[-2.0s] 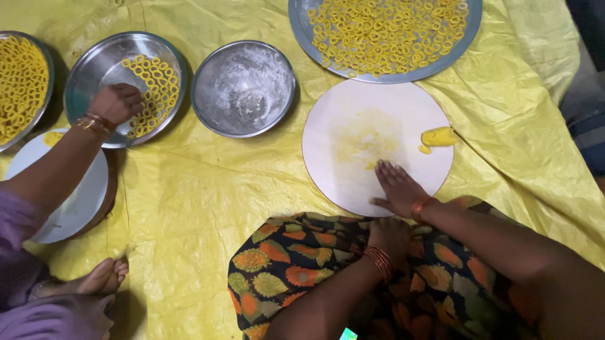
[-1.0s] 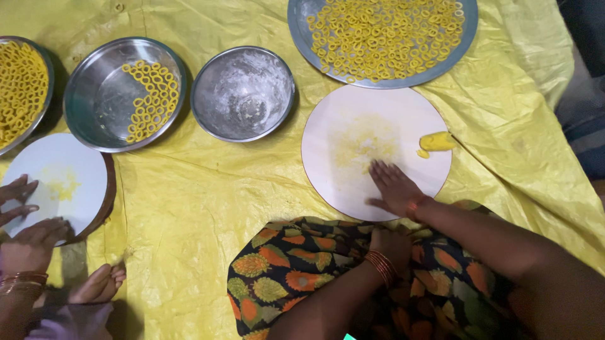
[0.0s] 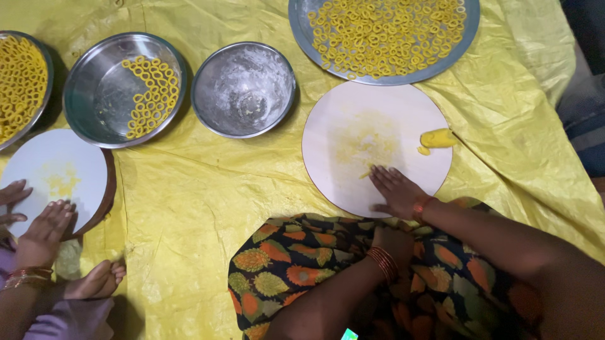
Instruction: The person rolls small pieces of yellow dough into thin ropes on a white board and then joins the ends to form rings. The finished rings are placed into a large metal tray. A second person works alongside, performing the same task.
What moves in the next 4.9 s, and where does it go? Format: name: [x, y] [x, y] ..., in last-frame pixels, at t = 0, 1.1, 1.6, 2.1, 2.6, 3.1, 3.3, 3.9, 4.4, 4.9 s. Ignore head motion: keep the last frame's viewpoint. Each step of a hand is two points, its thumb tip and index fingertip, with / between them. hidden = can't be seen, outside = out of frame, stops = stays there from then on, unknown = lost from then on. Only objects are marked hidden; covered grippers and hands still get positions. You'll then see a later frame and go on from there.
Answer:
thin yellow dough rope: [367, 174] hidden [374, 170] [364, 174] [356, 159] [378, 176] [375, 175] [371, 174] [376, 171] [365, 158]
left hand: [407, 257]/[401, 249] [408, 264]/[404, 253] [413, 292]/[404, 277] [427, 304]/[417, 286] [363, 198]/[359, 182] [361, 182]/[350, 179] [367, 180]/[354, 177] [366, 181]/[364, 169] [359, 164]/[350, 152] [363, 164]/[354, 152]
right hand: [371, 206]/[372, 172] [343, 180]/[347, 146] [359, 212]/[359, 178] [371, 203]/[374, 170] [355, 175]/[360, 141] [391, 178]/[388, 166] [384, 175]/[380, 168] [380, 174]/[379, 170] [387, 198]/[390, 165] [364, 173]/[369, 138]

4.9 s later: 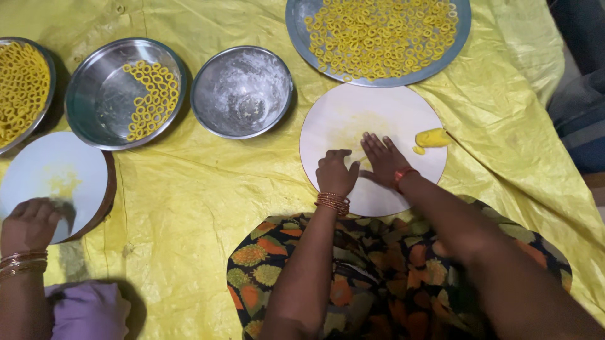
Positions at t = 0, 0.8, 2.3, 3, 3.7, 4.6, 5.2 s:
thin yellow dough rope: [361, 159] hidden [385, 192] [365, 189] [372, 178] [387, 195] [370, 183]
right hand: [360, 174]/[365, 140] [354, 181]/[357, 148] [390, 237]/[384, 203] [375, 212]/[373, 177] [378, 194]/[376, 161] [415, 223]/[403, 188] [384, 182]/[380, 175]

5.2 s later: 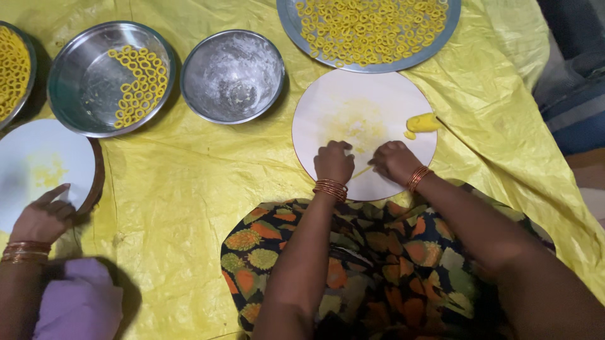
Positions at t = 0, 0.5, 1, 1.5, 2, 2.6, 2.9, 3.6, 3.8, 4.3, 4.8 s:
thin yellow dough rope: [362, 171] [366, 162] [372, 159] [357, 164] [359, 157] [363, 145] [367, 146] [365, 154] stops
left hand: [353, 157]/[349, 149] [364, 163]/[365, 159] [363, 163]/[363, 164] [355, 152]/[361, 156] [354, 144]/[357, 145] [350, 141]/[353, 140] [354, 146]/[359, 144] [360, 154]/[362, 154] [359, 155]/[362, 156] [360, 157]/[361, 161] [357, 151]/[359, 157]
right hand: [376, 171]/[372, 164] [375, 162]/[368, 161] [369, 166]/[369, 157] [381, 164]/[376, 157] [377, 159]/[372, 144] [374, 146]/[371, 143] [377, 142]/[374, 138] [368, 151]/[367, 146] [368, 155]/[367, 152] stops

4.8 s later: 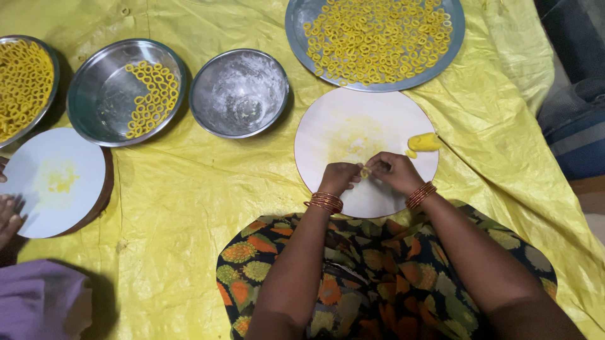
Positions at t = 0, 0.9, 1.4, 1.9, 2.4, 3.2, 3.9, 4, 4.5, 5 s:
thin yellow dough rope: [365, 173] [364, 169] [364, 170] [366, 169] [363, 167] [400, 79] hidden hidden hidden hidden
left hand: [358, 166]/[360, 172] [356, 168]/[359, 163] [355, 169]/[360, 164] [362, 171]/[361, 167] [355, 167]/[359, 163] [357, 163]/[351, 155] [361, 167]/[360, 166] [362, 168]/[361, 167] [362, 168]/[365, 172] [356, 161]/[358, 159]
right hand: [370, 173]/[369, 167] [371, 172]/[367, 162] [374, 170]/[368, 159] [373, 171]/[368, 160] [372, 163]/[368, 159] [394, 103]/[401, 89] [381, 174]/[383, 166] [381, 172]/[382, 165] [376, 184]/[374, 176] [377, 180]/[375, 169]

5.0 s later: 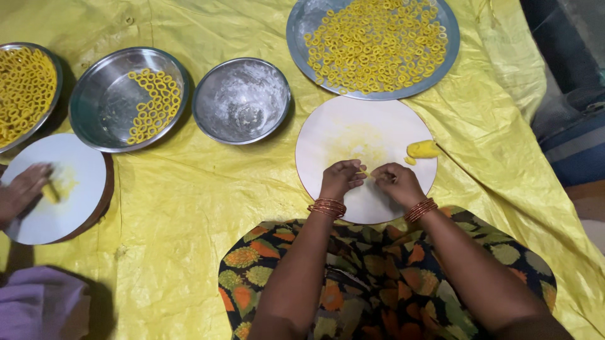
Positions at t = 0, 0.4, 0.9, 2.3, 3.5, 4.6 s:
left hand: [356, 165]/[358, 163] [354, 163]/[355, 161] [359, 167]/[362, 164] [365, 176]/[363, 175] [361, 172]/[363, 170] [365, 176]/[363, 166]
right hand: [376, 183]/[375, 173] [377, 173]/[375, 165] [380, 167]/[381, 158] [375, 174]/[373, 167] [375, 176]/[371, 170] [371, 177]/[370, 174]

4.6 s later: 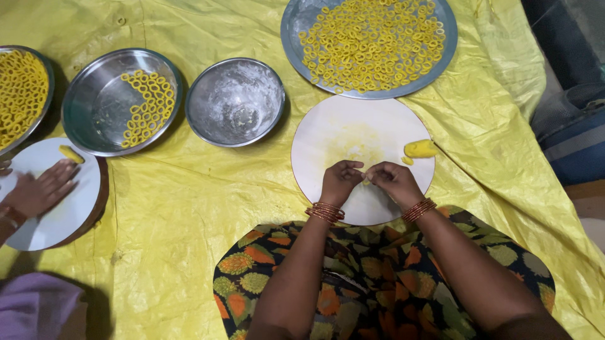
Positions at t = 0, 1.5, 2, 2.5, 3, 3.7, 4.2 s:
small yellow dough lump: [407, 161] [407, 161] [393, 164] [378, 168] [372, 174] [372, 174] [386, 159]
left hand: [363, 177]/[361, 166] [353, 168]/[345, 156] [354, 166]/[343, 154] [365, 173]/[363, 168] [364, 177]/[365, 172] [362, 174]/[366, 174] [351, 167]/[353, 162]
right hand: [369, 177]/[369, 174] [376, 178]/[372, 174] [405, 160]/[405, 157] [380, 178]/[378, 158] [371, 182]/[372, 170] [373, 183]/[370, 171] [390, 162]/[388, 153]

